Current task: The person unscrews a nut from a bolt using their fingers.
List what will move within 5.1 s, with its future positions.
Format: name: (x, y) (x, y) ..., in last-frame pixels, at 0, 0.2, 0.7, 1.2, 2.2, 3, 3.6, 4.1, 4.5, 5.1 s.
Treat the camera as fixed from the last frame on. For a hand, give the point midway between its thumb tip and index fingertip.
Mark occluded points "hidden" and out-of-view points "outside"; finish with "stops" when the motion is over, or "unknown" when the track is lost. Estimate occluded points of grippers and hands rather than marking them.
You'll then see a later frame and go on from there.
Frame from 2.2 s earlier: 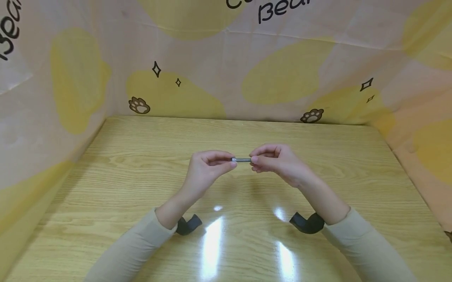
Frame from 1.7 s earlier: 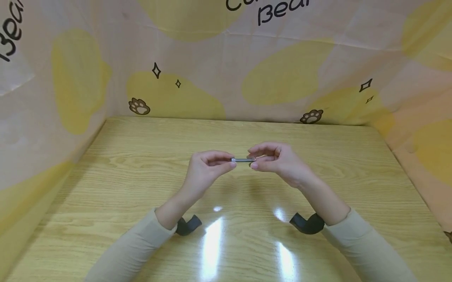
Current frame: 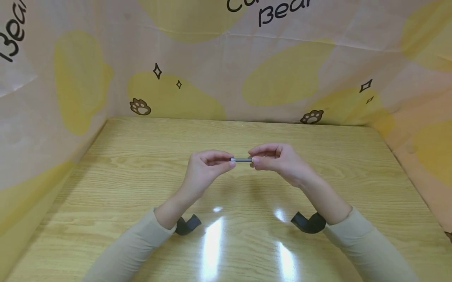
silver metal bolt: (242, 160) (242, 160) (242, 161) (243, 162) (243, 162) (242, 161) (239, 161) (237, 162) (234, 165) (232, 167)
silver hex nut: (253, 160) (253, 161) (254, 161) (255, 162) (256, 162) (257, 161) (262, 159) (265, 160) (268, 160) (267, 163)
left hand: (231, 162) (232, 162) (232, 163) (232, 162) (233, 163) (231, 163) (227, 162) (226, 163) (224, 166) (223, 169)
right hand: (249, 158) (249, 159) (250, 162) (250, 159) (252, 164) (253, 161) (258, 160) (261, 160) (263, 162) (264, 165)

